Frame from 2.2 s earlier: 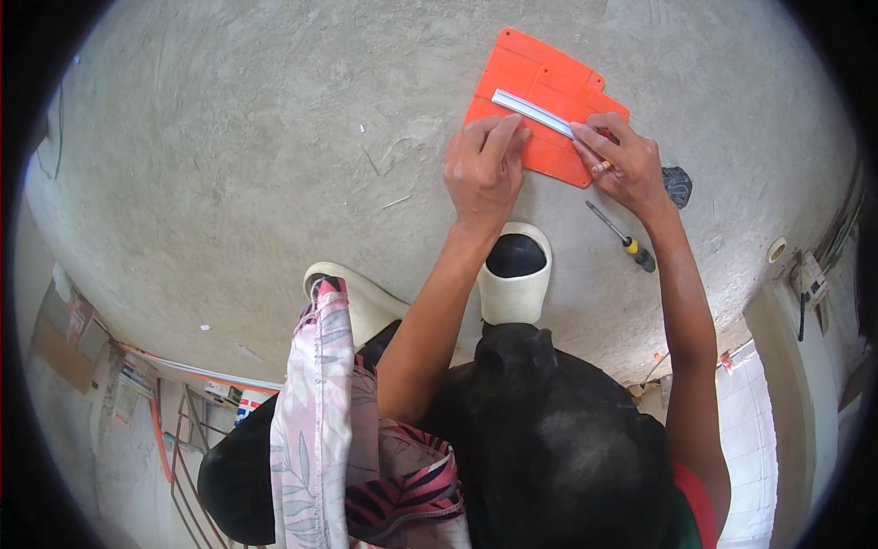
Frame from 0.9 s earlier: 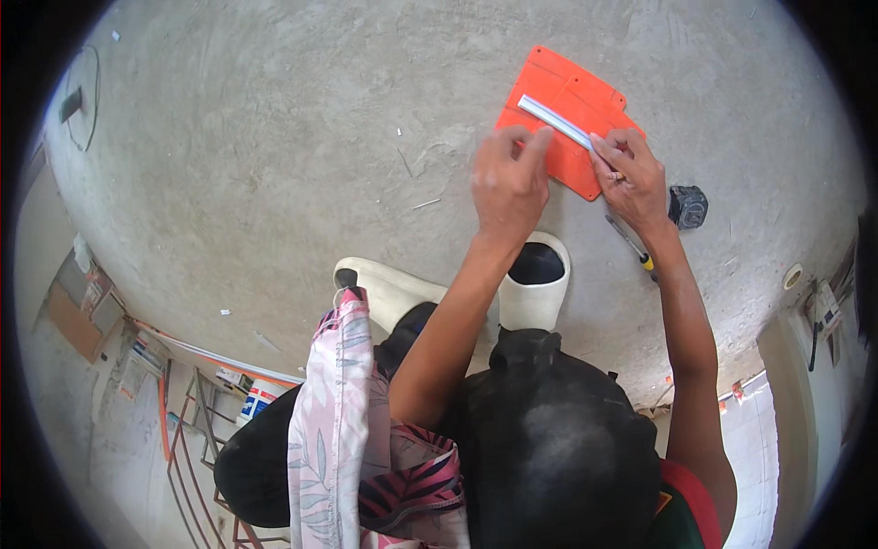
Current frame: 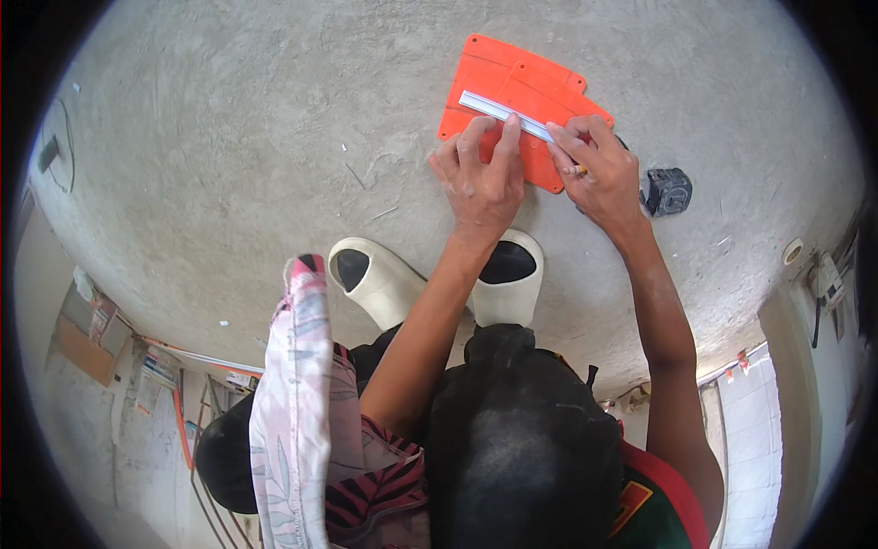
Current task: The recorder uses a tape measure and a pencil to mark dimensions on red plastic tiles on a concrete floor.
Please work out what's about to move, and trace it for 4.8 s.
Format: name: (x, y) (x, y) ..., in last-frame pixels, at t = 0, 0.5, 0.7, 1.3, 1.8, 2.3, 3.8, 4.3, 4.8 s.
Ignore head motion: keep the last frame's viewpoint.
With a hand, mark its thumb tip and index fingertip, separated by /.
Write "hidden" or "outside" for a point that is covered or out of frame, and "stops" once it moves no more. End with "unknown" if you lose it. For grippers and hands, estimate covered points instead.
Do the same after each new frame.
white plastic strip: (543, 132) (550, 138) (547, 136) (543, 132) (528, 124) (523, 121) (517, 116) (508, 111) (510, 111)
yellow pencil: (580, 170) (604, 192) (600, 189) (572, 118) (548, 115) stops
right hand: (555, 153)/(547, 128) (577, 167)/(586, 150) (576, 165)/(584, 149) (554, 120)/(546, 109) (526, 118)/(525, 104) stops

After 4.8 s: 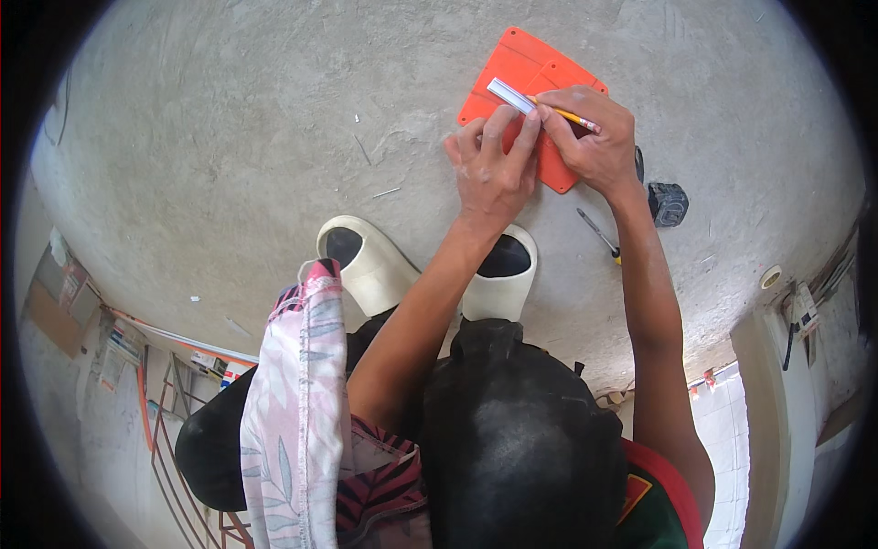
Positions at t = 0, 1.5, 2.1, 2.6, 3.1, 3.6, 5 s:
white plastic strip: (530, 108) (546, 121) (528, 111) stops

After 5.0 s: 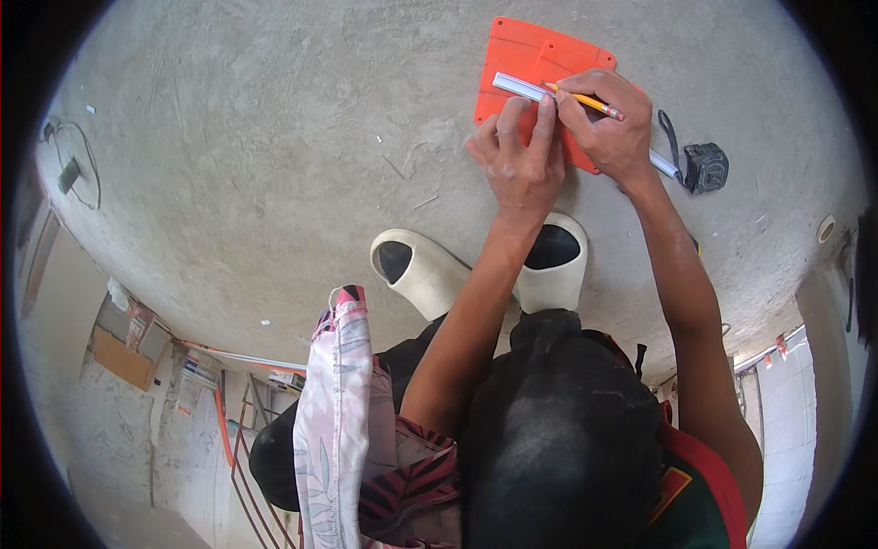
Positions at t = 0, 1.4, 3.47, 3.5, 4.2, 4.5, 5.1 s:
white plastic strip: (538, 93) (590, 120) (577, 212) stops
yellow pencil: (587, 102) hidden (737, 167) stops
black tape measure: (705, 167) (699, 168) (635, 128) (634, 123) (611, 129) (604, 143) (601, 151)
left hand: (545, 132)/(550, 98) (538, 121)/(541, 94) (560, 113)/(543, 107) (554, 108)/(536, 100) (534, 117)/(517, 100) (531, 121)/(511, 106) (530, 122)/(508, 112)
right hand: (559, 97)/(563, 91) (674, 160)/(698, 142) (619, 136)/(625, 126) (618, 126)/(624, 120) (599, 118)/(609, 116) (594, 128)/(604, 124) (593, 131)/(604, 131)

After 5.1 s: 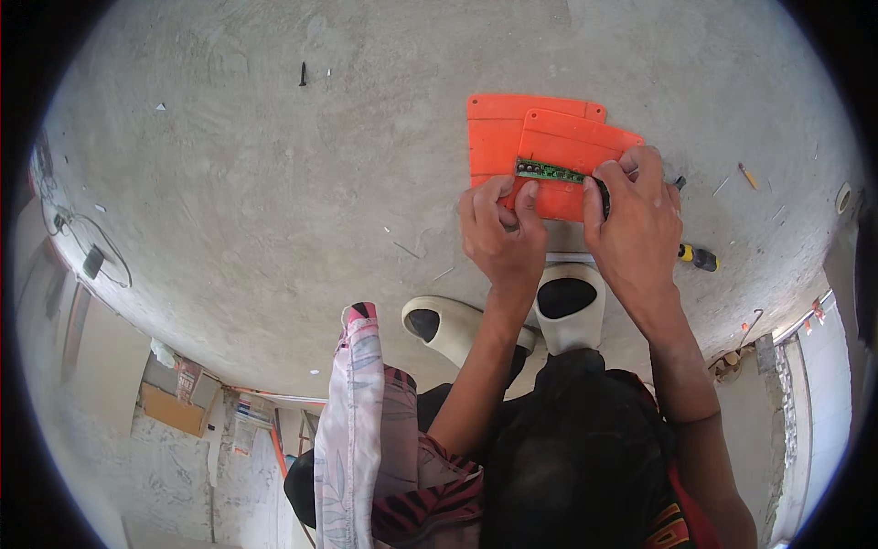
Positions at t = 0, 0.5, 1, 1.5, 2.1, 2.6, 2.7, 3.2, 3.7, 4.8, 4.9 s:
white plastic strip: (569, 257) (569, 257) (569, 257) (569, 257) (569, 257) (596, 259) (587, 264) (585, 272) (441, 315) (518, 193) (543, 167)
yellow pencil: (748, 176) (748, 176) (748, 176) (748, 176) (748, 176) (748, 176) (748, 176) (748, 176) (762, 136) (592, 197) (597, 170)
black tape measure: (604, 196) (599, 193) (706, 185) stops
left hand: (528, 183)/(503, 180) (529, 182)/(502, 169) (524, 173)/(500, 166) (509, 185)/(489, 177) (547, 214)/(531, 202) (526, 236)/(532, 228) (531, 233)/(539, 228) (489, 213)/(498, 189) (516, 173)/(484, 157) (425, 164)/(418, 125) (468, 159)/(419, 143)
right hand: (591, 186)/(603, 182) (592, 184)/(602, 176) (663, 148)/(687, 111) (658, 221)/(668, 208) (656, 224)/(662, 210) (658, 236)/(668, 220) (637, 255)/(645, 235) (727, 191)/(729, 182) (743, 133)/(746, 122) (555, 191)/(544, 158) (579, 157)/(568, 131)

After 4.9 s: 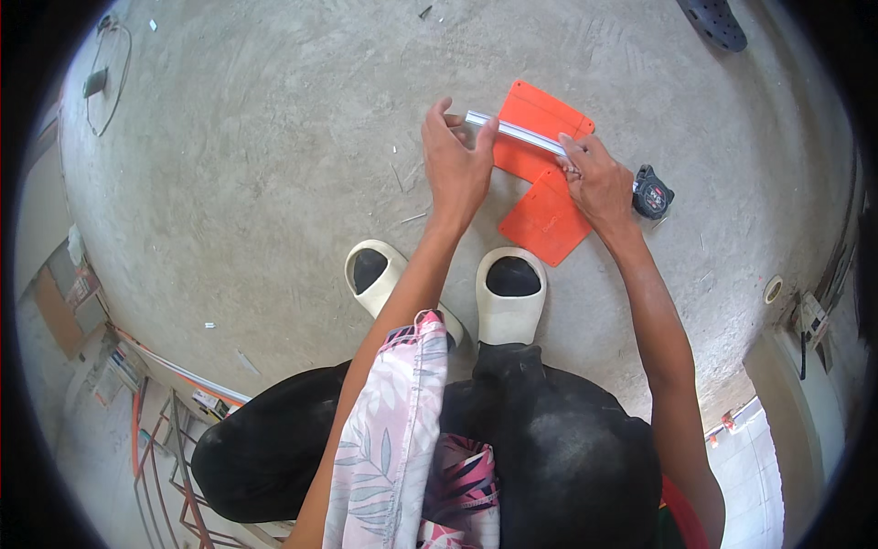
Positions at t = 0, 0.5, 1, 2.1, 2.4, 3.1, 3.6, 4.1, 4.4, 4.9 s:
white plastic strip: (540, 141) (552, 157) (548, 152) (558, 156) stops
yellow pencil: (572, 169) hidden hidden (601, 194) (601, 192) (605, 186) stops
left hand: (492, 119)/(460, 99) (515, 154)/(471, 114) (507, 145)/(482, 122) (515, 137)/(497, 127) stops
right hand: (560, 162)/(560, 139) (577, 180)/(586, 162) (579, 183)/(587, 162) (584, 185)/(585, 165) (585, 184)/(586, 165) stops

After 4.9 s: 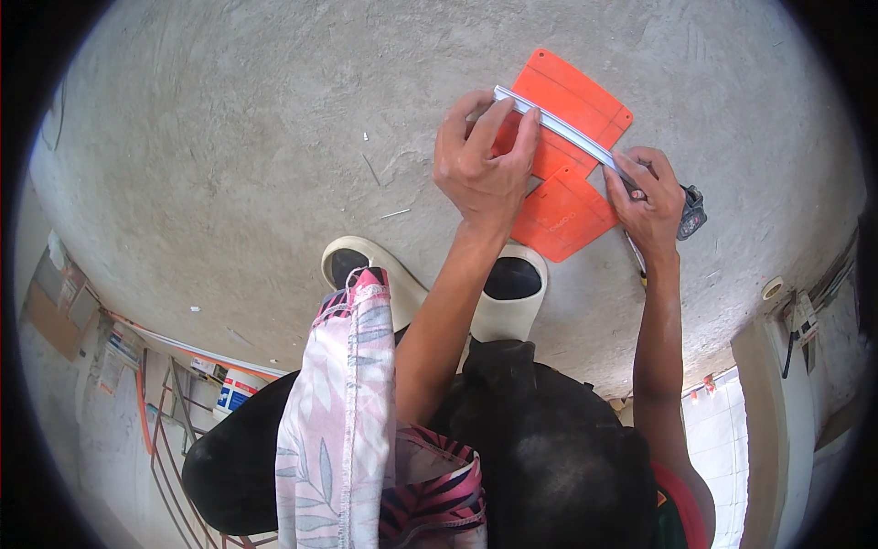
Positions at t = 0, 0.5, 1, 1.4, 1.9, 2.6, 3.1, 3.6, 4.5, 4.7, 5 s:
white plastic strip: (580, 139) (584, 140) (539, 115) (526, 105) (525, 105) (523, 104) (530, 108) stops
yellow pencil: (638, 195) (658, 176) (569, 107) (566, 110) (564, 110) (563, 109) (570, 110) (566, 108) stops
right hand: (611, 171)/(616, 155) (652, 156)/(641, 140) (549, 107)/(547, 95) (545, 108)/(543, 98) (545, 108)/(543, 98) (544, 104)/(542, 98) stops

